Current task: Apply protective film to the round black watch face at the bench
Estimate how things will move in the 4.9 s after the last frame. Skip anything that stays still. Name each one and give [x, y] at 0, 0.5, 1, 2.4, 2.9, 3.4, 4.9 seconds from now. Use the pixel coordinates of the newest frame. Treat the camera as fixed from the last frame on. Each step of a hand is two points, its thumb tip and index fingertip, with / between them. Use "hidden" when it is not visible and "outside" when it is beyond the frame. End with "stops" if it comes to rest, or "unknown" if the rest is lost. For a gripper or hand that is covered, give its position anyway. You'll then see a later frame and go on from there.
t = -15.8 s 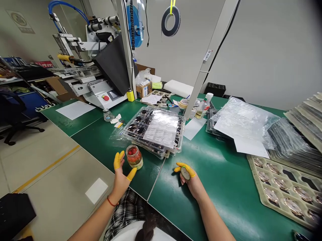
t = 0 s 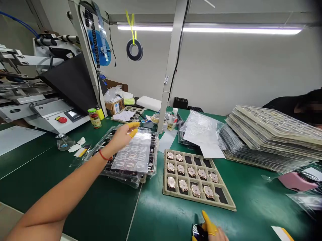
round black watch face: hidden hidden [187, 231] [187, 228] [187, 228] [187, 228] [184, 239]
left hand: [138, 131]/[139, 126] [150, 212]/[155, 203] [153, 206]/[156, 188] [170, 172]/[167, 164] [170, 173]/[169, 163] [170, 173]/[168, 165] outside/[189, 218]

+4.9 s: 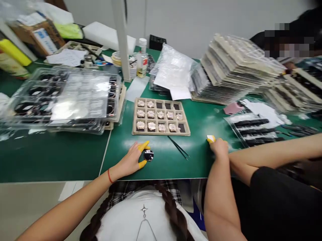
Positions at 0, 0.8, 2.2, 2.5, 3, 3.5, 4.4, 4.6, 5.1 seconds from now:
small white and yellow scraper card: [211, 139] [145, 147] [149, 149] [149, 154] [152, 152] [149, 144] [144, 165] [153, 158] [152, 149]
left hand: [145, 159]/[150, 143] [143, 161]/[146, 147] [146, 161]/[147, 144] [144, 161]/[146, 145] [145, 161]/[147, 144] [146, 161]/[147, 143] [144, 162]/[150, 150] [147, 162]/[150, 150] [148, 161]/[148, 146]
right hand: [208, 140]/[210, 140] [147, 148]/[146, 151] [152, 151]/[152, 153] [153, 154]/[151, 155] [154, 151]/[150, 152] [151, 149]/[148, 148] [148, 166]/[146, 167] [155, 161]/[151, 159] [157, 153]/[153, 152]

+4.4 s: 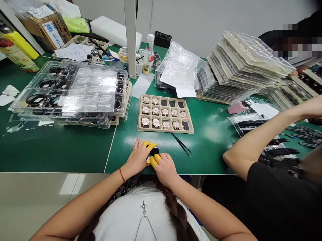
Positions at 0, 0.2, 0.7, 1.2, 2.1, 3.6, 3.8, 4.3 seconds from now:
round black watch face: [154, 153] [154, 153] [153, 152] [154, 151] hidden [188, 124] stops
round black watch face with rose-gold back: [176, 125] [176, 125] [176, 125] [176, 125] [176, 124] [150, 146] [149, 145] [154, 149]
small white and yellow scraper card: [149, 160] [158, 154] [157, 145] [157, 142] [174, 148] stops
left hand: [150, 157]/[156, 146] [153, 157]/[156, 146] [153, 157]/[154, 142] [153, 156]/[155, 141] [155, 135]/[157, 129] [145, 150]/[151, 141] [150, 151]/[152, 139] [156, 157]/[156, 144]
right hand: [153, 161]/[152, 162] [161, 156]/[157, 154] [163, 149]/[159, 148] [164, 145]/[161, 143] [175, 124]/[177, 121] [149, 152]/[150, 150] [162, 142]/[160, 144] [157, 161]/[151, 151]

